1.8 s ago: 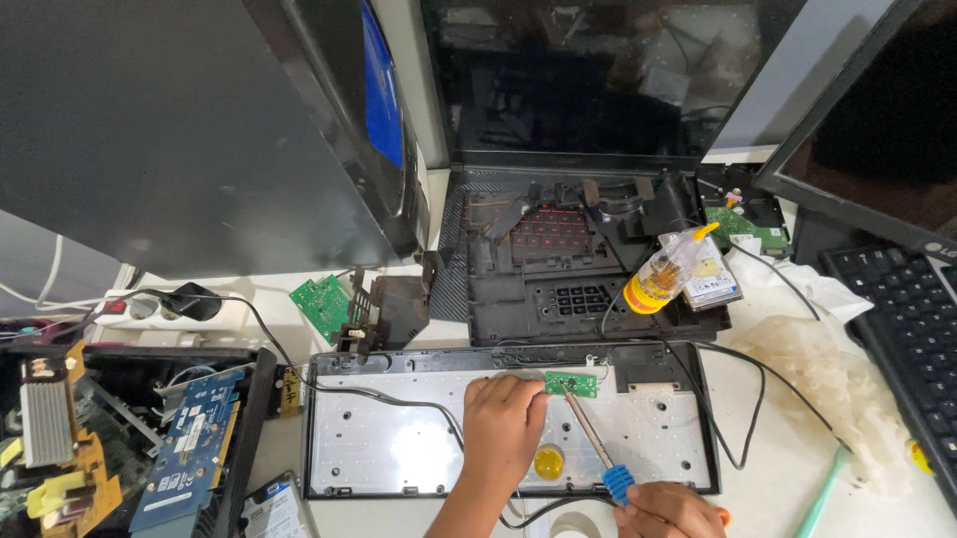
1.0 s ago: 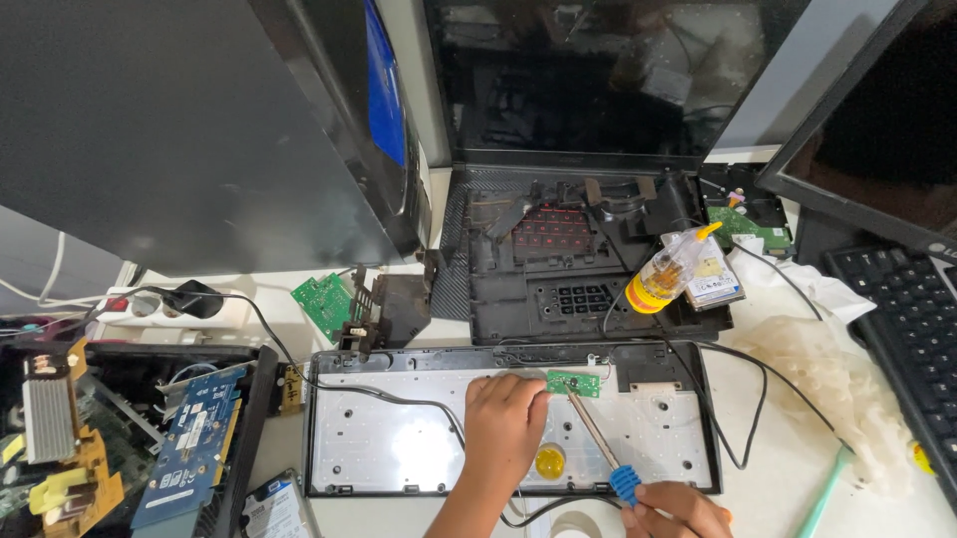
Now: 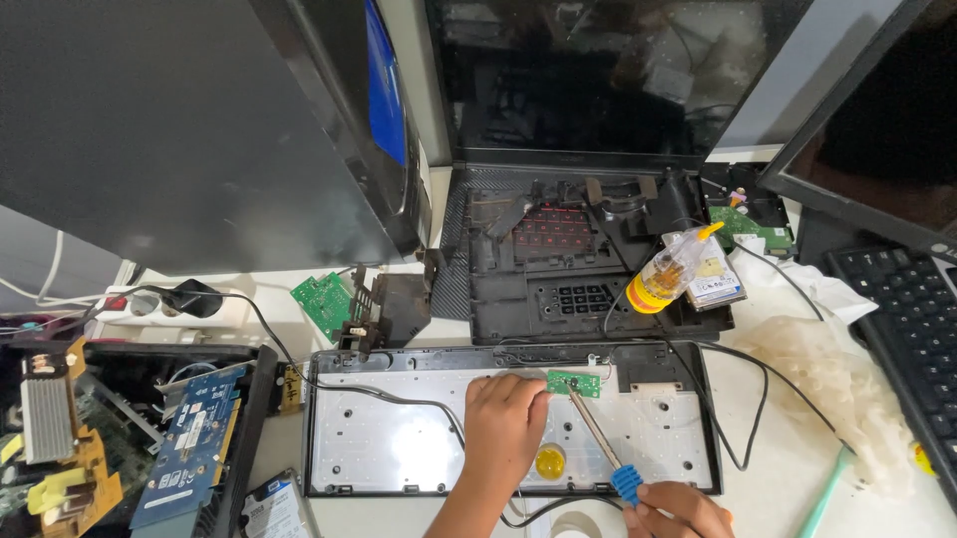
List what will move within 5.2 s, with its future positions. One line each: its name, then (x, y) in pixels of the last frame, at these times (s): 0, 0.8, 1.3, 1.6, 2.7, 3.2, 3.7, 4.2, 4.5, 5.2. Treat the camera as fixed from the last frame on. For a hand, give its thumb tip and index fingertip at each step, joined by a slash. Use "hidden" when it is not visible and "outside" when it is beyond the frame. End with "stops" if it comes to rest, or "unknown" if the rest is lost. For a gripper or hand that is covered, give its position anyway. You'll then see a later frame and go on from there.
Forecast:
right hand: (628, 518)/(633, 501) (624, 497)/(638, 514) (606, 522)/(615, 509) (607, 526)/(613, 514) (637, 493)/(644, 499) (637, 497)/(639, 501) (627, 504)/(635, 507) (635, 497)/(638, 503) (639, 503)/(641, 501) (648, 498)/(648, 487)

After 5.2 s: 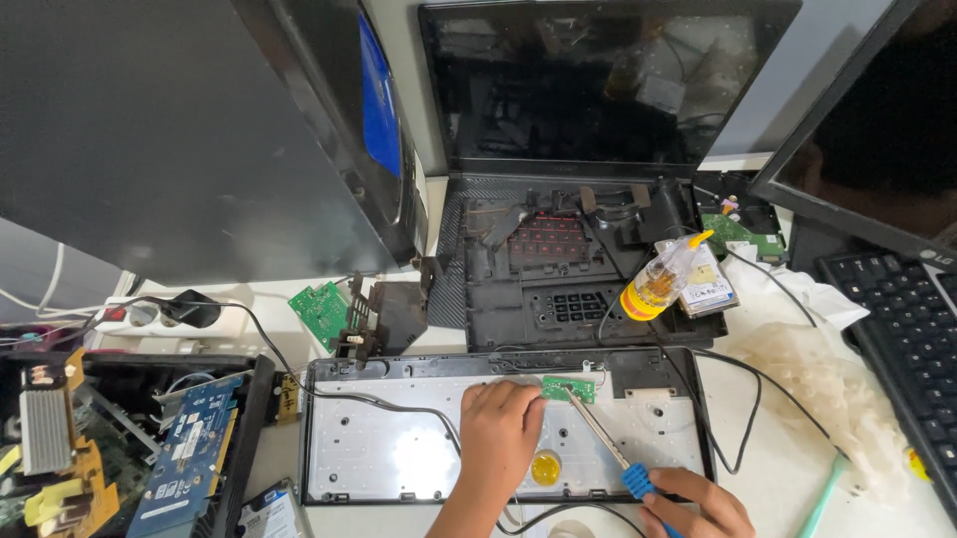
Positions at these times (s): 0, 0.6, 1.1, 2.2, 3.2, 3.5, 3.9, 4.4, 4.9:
soldering iron with blue handle: (636, 477) (631, 477) (633, 478) (623, 479) (622, 478) (620, 479) (616, 482) (621, 483) (638, 485)
right hand: (644, 503)/(643, 493) (638, 503)/(638, 498) (639, 508)/(639, 501) (625, 512)/(628, 508) (626, 508)/(628, 506) (627, 510)/(627, 507) (628, 522)/(621, 511) (626, 513)/(627, 511) (644, 515)/(645, 510)

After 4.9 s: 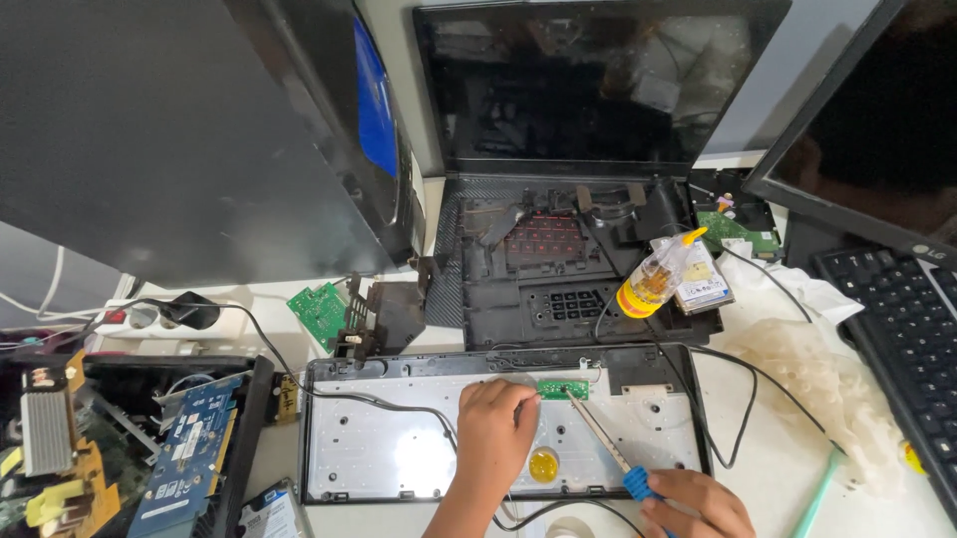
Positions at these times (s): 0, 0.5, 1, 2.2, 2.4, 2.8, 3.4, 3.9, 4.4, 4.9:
soldering iron with blue handle: (636, 480) (631, 479) (625, 480) (622, 478) (626, 479) (629, 478) (627, 479) (620, 478) stops
right hand: (642, 509)/(642, 505) (644, 506)/(638, 502) (635, 510)/(630, 504) (631, 506)/(632, 502) (631, 506)/(634, 502) (641, 505)/(635, 501) (635, 506)/(634, 499) (629, 509)/(625, 501) (620, 498)/(622, 503) (618, 510)/(621, 506)

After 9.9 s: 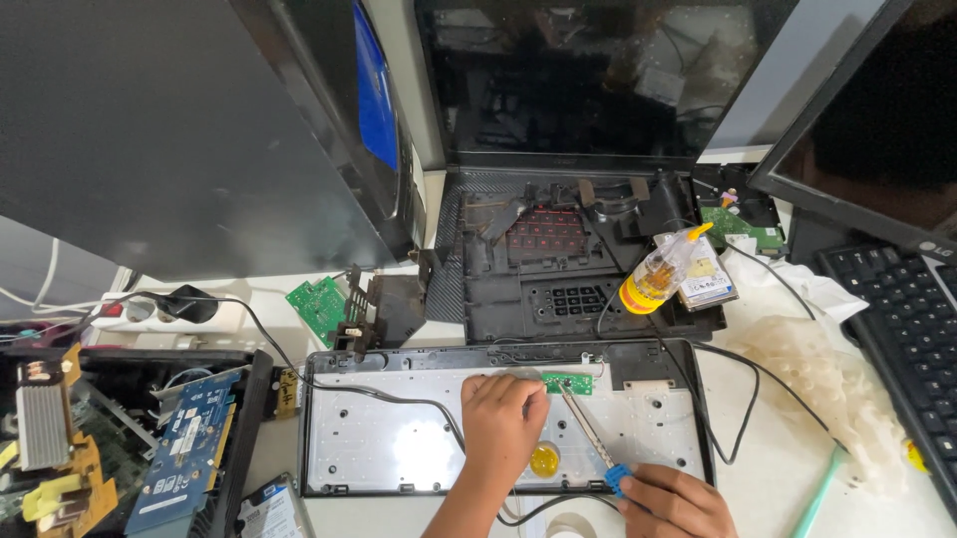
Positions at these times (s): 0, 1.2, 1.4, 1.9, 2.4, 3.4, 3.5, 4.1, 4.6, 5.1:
soldering iron with blue handle: (616, 475) (612, 475) (613, 476) (612, 476) (612, 476) (620, 474) (620, 473) (625, 476) (637, 478) (680, 477)
small green circuit board: (567, 383) (567, 383) (567, 383) (567, 383) (567, 383) (567, 383) (567, 383) (567, 383) (567, 383) (577, 399)
left hand: (528, 387)/(536, 403) (535, 391)/(537, 395) (535, 390)/(536, 395) (535, 389)/(536, 396) (534, 389)/(535, 396) (531, 385)/(535, 396) (530, 385)/(534, 394) (528, 389)/(532, 398) (536, 384)/(539, 392) (550, 396)/(552, 400)
right hand: (624, 515)/(619, 502) (617, 513)/(614, 509) (618, 513)/(615, 509) (616, 515)/(614, 510) (616, 515)/(611, 510) (626, 511)/(624, 500) (626, 508)/(626, 500) (634, 506)/(630, 503) (644, 513)/(640, 505) (703, 499)/(694, 491)

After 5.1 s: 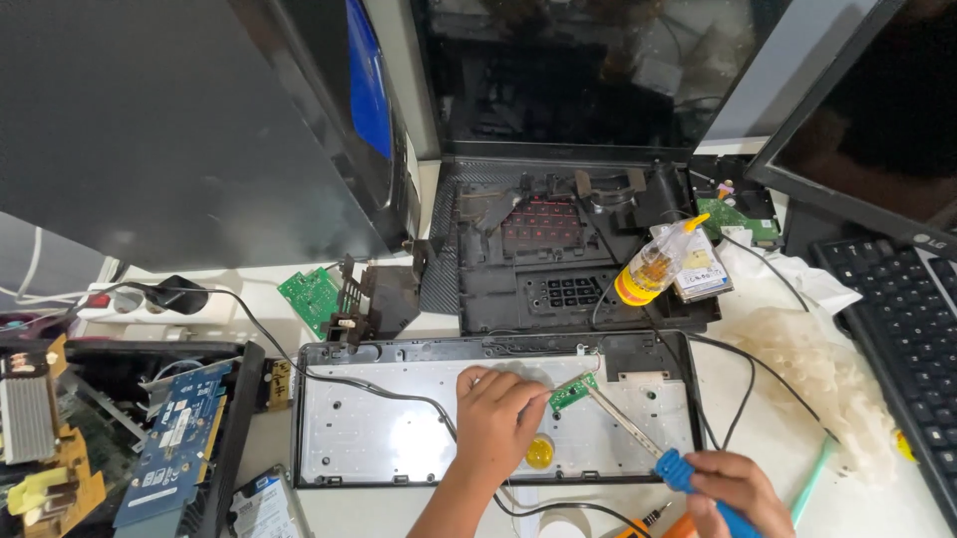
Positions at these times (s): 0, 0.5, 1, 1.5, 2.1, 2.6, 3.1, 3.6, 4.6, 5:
soldering iron with blue handle: (674, 469) (649, 480) (660, 476) (661, 478) (636, 511) (627, 514) (625, 512) (615, 509) (599, 507) (601, 501)
small green circuit board: (573, 392) (572, 394) (586, 405) (596, 410) (595, 406) (595, 409) (588, 410) (583, 409) (576, 404) (571, 403)
left hand: (545, 389)/(547, 393) (548, 389)/(548, 405) (559, 402)/(563, 410) (560, 399)/(566, 414) (548, 399)/(562, 410) (553, 401)/(562, 413) (547, 398)/(556, 414) (539, 398)/(546, 419) (539, 397)/(544, 408) (531, 396)/(540, 408)
right hand: (697, 490)/(688, 483) (654, 515)/(653, 494) (666, 501)/(670, 493) (665, 505)/(671, 494) (644, 524)/(637, 511) (627, 537)/(633, 504) outside/(629, 500) (607, 534)/(615, 498) outside/(586, 529) outside/(602, 513)

